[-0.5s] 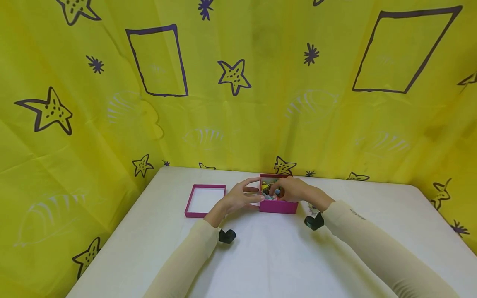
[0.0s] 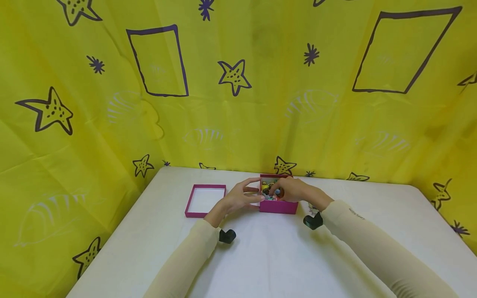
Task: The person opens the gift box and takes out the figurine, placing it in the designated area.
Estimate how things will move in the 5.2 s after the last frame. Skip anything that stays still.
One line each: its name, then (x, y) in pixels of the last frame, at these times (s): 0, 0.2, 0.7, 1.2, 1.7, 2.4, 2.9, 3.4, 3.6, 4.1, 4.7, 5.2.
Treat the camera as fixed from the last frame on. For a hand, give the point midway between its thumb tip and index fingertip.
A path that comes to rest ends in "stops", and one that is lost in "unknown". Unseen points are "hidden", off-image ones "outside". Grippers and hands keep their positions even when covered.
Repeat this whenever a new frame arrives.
red and pink rabbit figurine: (275, 198) (275, 197) (277, 195) (279, 190) (279, 185) (289, 185) (307, 188) (324, 194) (327, 198) (329, 203) (328, 208) (327, 209)
right hand: (277, 200) (277, 200) (280, 197) (281, 191) (282, 187) (291, 187) (309, 190) (327, 196) (331, 199) (332, 203) (331, 208) (330, 208)

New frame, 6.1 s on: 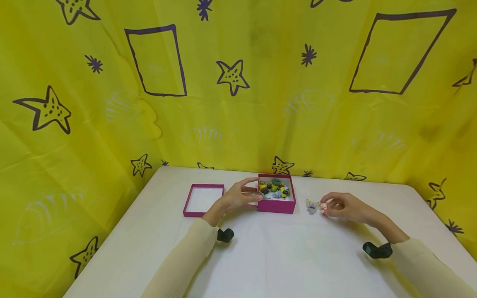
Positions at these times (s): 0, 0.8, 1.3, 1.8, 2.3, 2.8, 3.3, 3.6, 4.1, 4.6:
right hand: (327, 209) (329, 210) (331, 211) (335, 209) (331, 197) (317, 186) (302, 181) (294, 181) (283, 183) (277, 192)

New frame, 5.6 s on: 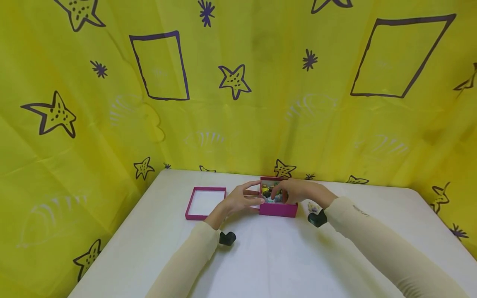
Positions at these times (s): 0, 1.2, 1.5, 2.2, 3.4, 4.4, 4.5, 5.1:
pink and green figurine: hidden hidden (275, 198) (276, 197) (275, 192) (285, 186) (287, 186) (308, 188)
right hand: (282, 203) (277, 203) (279, 204) (281, 204) (283, 193) (293, 188) (295, 189) (317, 190)

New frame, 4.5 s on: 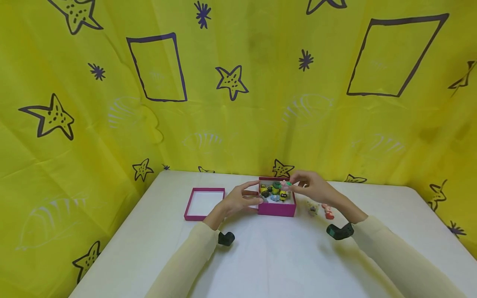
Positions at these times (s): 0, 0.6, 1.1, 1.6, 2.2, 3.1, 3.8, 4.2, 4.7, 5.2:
pink and green figurine: (285, 185) (306, 187) (322, 192) (335, 198) (340, 205) (341, 212) stops
right hand: (293, 188) (315, 189) (331, 194) (344, 199) (349, 207) (349, 211) (349, 211) (350, 210) (350, 206) (349, 204)

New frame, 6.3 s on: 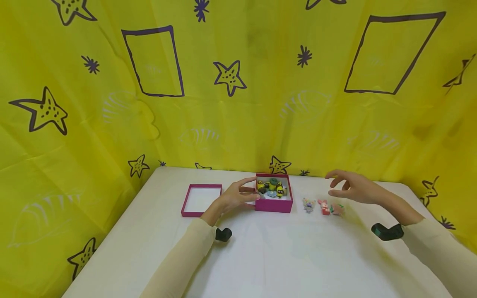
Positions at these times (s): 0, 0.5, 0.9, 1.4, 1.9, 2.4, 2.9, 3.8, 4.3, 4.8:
right hand: (332, 188) (314, 182) (299, 179) (286, 180) (274, 187) (267, 193) (264, 196) stops

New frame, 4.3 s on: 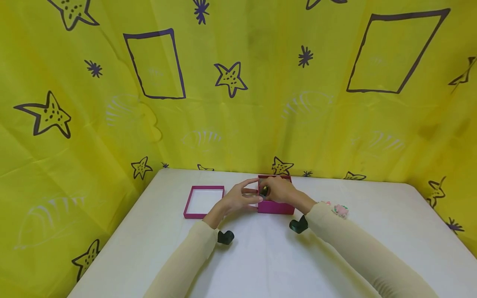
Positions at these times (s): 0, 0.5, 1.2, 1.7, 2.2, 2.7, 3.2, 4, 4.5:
right hand: (263, 198) (264, 198) (264, 198) (264, 198) (266, 198) (265, 199) (263, 198) (268, 194) (275, 187)

